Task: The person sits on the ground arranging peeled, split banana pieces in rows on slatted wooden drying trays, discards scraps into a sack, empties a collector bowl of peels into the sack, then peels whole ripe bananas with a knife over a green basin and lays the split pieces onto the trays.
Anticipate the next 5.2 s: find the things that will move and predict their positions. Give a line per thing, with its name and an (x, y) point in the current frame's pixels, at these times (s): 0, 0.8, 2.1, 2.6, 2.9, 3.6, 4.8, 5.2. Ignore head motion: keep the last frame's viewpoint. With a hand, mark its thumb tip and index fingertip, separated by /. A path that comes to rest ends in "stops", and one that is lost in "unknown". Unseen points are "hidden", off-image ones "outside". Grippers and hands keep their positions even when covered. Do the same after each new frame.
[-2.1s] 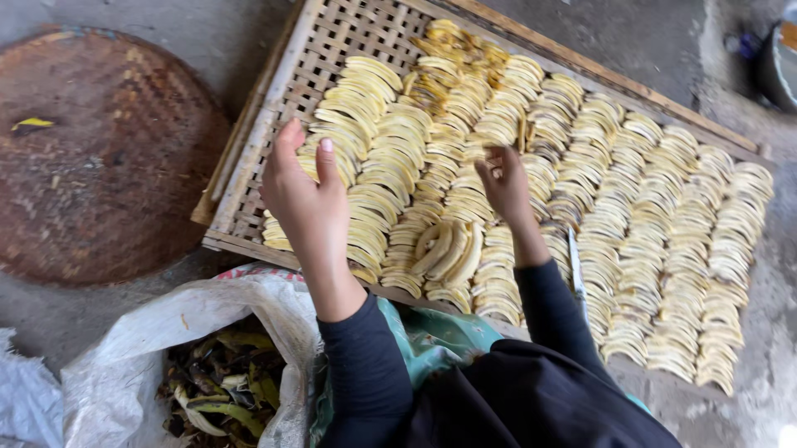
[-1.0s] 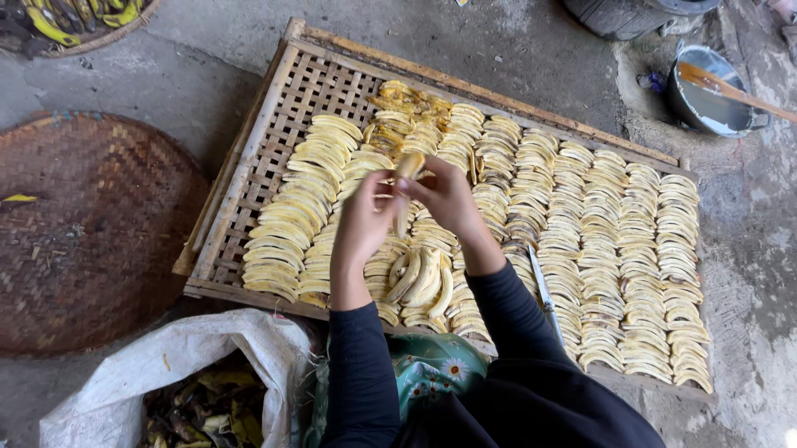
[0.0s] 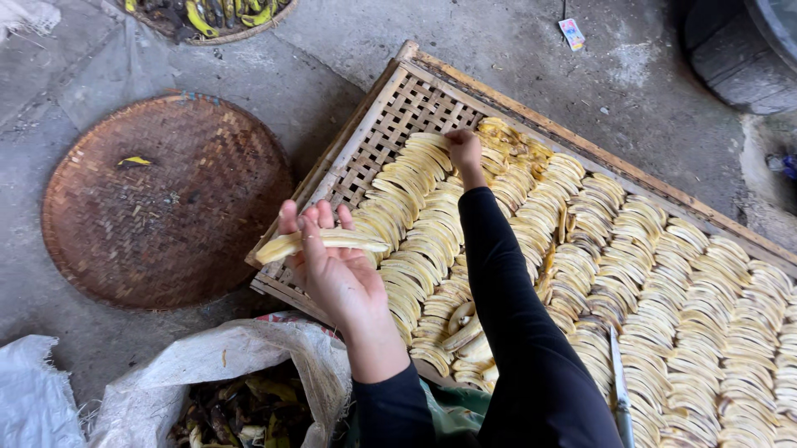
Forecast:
peeled banana slice: (321, 243) (361, 197) (446, 137) (446, 137) (446, 137) (446, 137) hidden hidden
peeled banana slice: hidden hidden hidden (511, 334) (511, 330) (534, 247) (445, 126) (451, 127)
peeled banana slice: hidden hidden hidden hidden hidden (511, 286) (432, 217) (426, 232)
left hand: (299, 222)/(285, 206) (351, 194)/(315, 181) (351, 211)/(317, 185) (395, 209)/(395, 185) (406, 208)/(406, 188) (519, 257)/(513, 238) (276, 256)/(245, 226) (267, 264)/(241, 232)
right hand: (426, 115)/(427, 109) (380, 199)/(362, 189) (458, 139)/(456, 131) (501, 344)/(524, 333) (502, 340)/(522, 327) (533, 262)/(535, 237) (458, 127)/(461, 108) (423, 230)/(413, 218)

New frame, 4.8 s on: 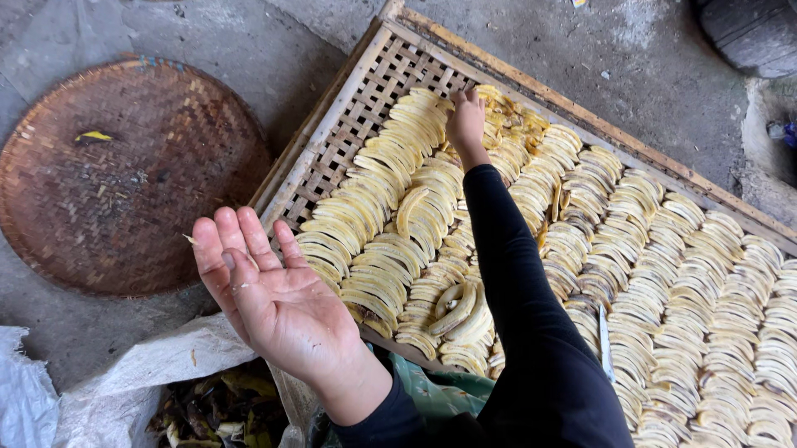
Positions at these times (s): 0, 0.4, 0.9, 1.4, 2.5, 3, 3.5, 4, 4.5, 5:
peeled banana slice: (407, 209) (405, 221) (396, 202) (429, 81) hidden (453, 91) hidden hidden hidden hidden
peeled banana slice: hidden hidden hidden hidden (457, 321) (457, 314) (440, 72) (444, 81) stops
left hand: (232, 262)/(198, 228) (223, 271)/(194, 234) (231, 257)/(209, 226) (250, 241)/(232, 212) (193, 286)/(181, 257) (215, 253)/(204, 224) (266, 220)/(252, 195) (253, 227)/(244, 201) (215, 266)/(208, 237) (219, 245)/(211, 214)
right hand: (444, 99)/(447, 78) (410, 211)/(399, 198) (404, 192)/(400, 186) (448, 70)/(442, 56) (486, 326)/(464, 314) (484, 305)/(478, 295) (447, 60)/(447, 51) (455, 84)/(443, 72) (481, 332)/(468, 322) (483, 350)/(466, 334)

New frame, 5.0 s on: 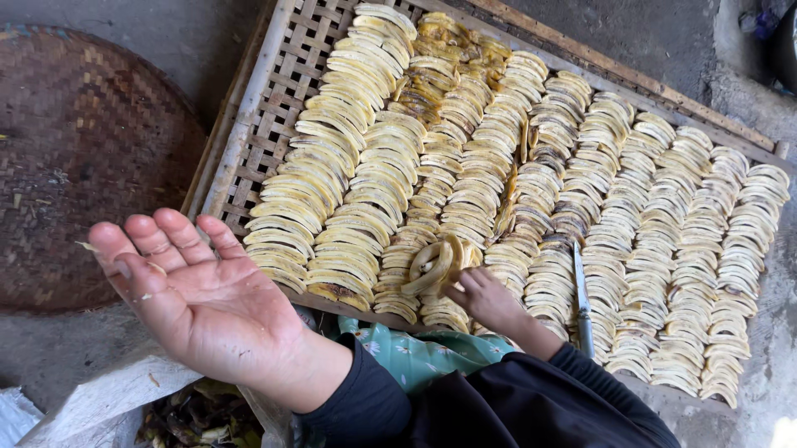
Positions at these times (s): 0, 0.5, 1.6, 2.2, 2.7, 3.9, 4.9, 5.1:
peeled banana slice: (453, 256) (457, 253) outside (382, 1) (382, 1) (382, 1) hidden hidden
peeled banana slice: hidden hidden hidden hidden hidden (393, 263) (214, 236) (214, 236)
left hand: (123, 274)/(106, 236) (124, 284)/(110, 255) (159, 244)/(141, 216) (116, 277)/(103, 250) (198, 166)/(187, 139) outside outside (67, 437)/(50, 413)
right hand: (462, 299)/(444, 287) (462, 280)/(486, 258) outside (470, 63)/(443, 37) (619, 315)/(647, 314) (408, 229)/(399, 222) (334, 191)/(324, 177) (426, 243)/(415, 226)

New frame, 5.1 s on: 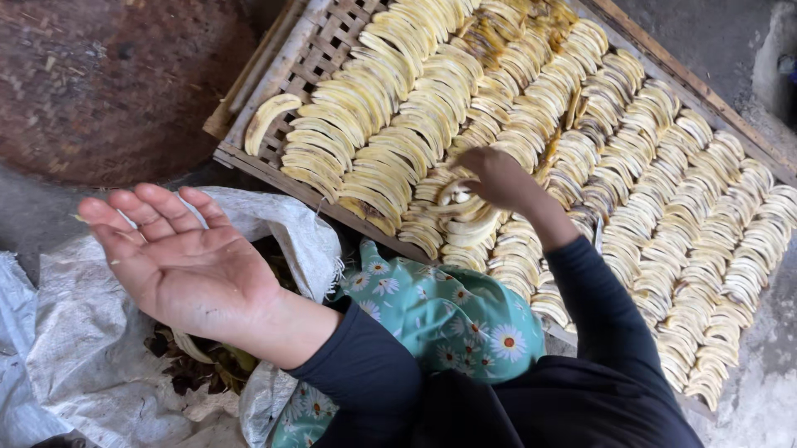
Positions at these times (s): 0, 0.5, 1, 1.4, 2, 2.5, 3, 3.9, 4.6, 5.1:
peeled banana slice: hidden hidden (423, 190) (388, 175) (270, 138) (284, 123) stops
peeled banana slice: hidden hidden hidden hidden hidden (475, 226) (467, 236) (291, 68) (298, 61) (298, 61)
peeled banana slice: hidden hidden hidden hidden hidden hidden hidden hidden (471, 217) (455, 215)
left hand: (104, 243)/(94, 212) (70, 326)/(58, 300) (54, 356)/(49, 335) (64, 342)/(46, 322) (64, 329)/(68, 310) (72, 285)/(73, 262) (105, 247)/(108, 224) (122, 278)/(126, 252) (109, 279)/(113, 249) (101, 286)/(112, 257)
right hand: (457, 186)/(451, 167) (442, 218)/(443, 197) (445, 211)/(432, 202) (404, 168)/(405, 159) (278, 119)/(279, 93) (466, 190)/(460, 170) (489, 228)/(478, 215) (297, 53)/(295, 44) (476, 198)/(469, 178) (462, 228)/(455, 202)

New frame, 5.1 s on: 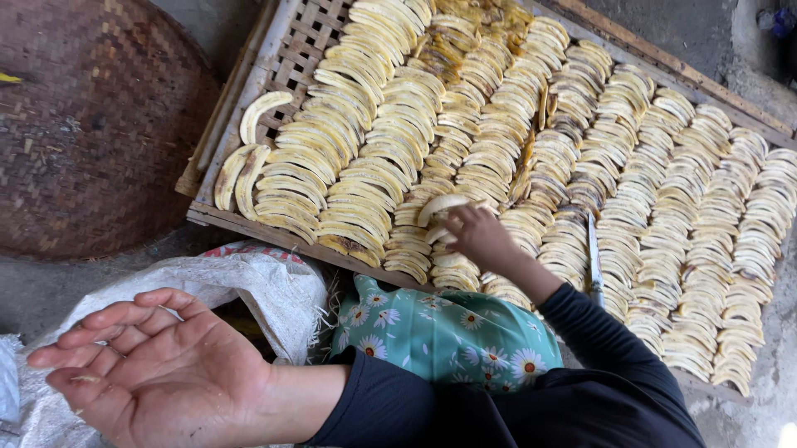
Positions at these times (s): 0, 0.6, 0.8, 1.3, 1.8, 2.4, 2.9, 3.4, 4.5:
peeled banana slice: (441, 231) (362, 150) (280, 115) (273, 113) stops
peeled banana slice: hidden hidden hidden hidden hidden (459, 226) (392, 139) (281, 43) (278, 54)
left hand: (70, 380)/(74, 351) (88, 387)/(83, 367) (85, 391)/(89, 373) (88, 386)/(88, 358) (75, 368)/(70, 337) (103, 289)/(104, 273) (161, 234)/(162, 218) (156, 220)/(158, 206) (155, 225)/(159, 206)
right hand: (450, 244)/(440, 218) (384, 134)/(381, 129) (292, 86)/(287, 84) (289, 89)/(290, 73) (468, 273)/(454, 252) (452, 255)/(446, 235) (408, 138)/(407, 130) (246, 60)/(261, 56) (445, 258)/(440, 245)

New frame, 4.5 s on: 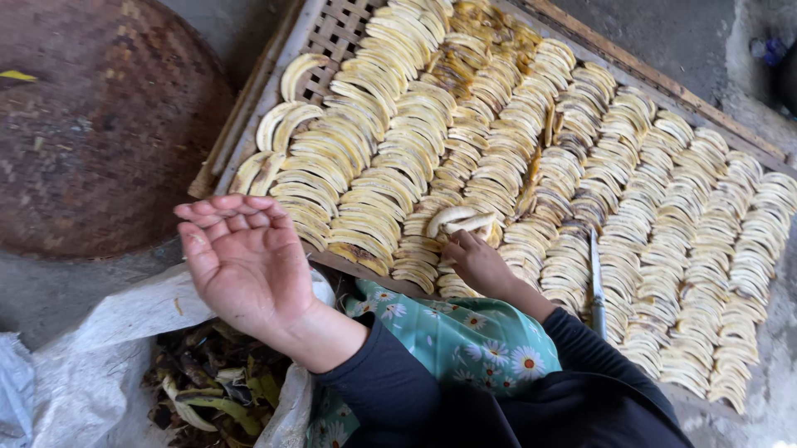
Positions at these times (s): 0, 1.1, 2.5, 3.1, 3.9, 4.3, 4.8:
peeled banana slice: (468, 225) (316, 76) stops
peeled banana slice: hidden hidden (446, 216) (435, 84) (323, 1) (327, 13) (327, 13)
left hand: (180, 230)/(185, 211) (155, 262)/(156, 242) (193, 229)/(197, 211) (209, 172)/(213, 162) (192, 195)/(194, 183) (192, 192)/(195, 179) (194, 190)/(199, 174)
right hand: (450, 269)/(445, 256) (312, 43)/(311, 21) (452, 235)/(457, 222) (457, 73)/(461, 68) (305, 16)/(312, 14) (452, 152)/(447, 134) (474, 225)/(473, 199)

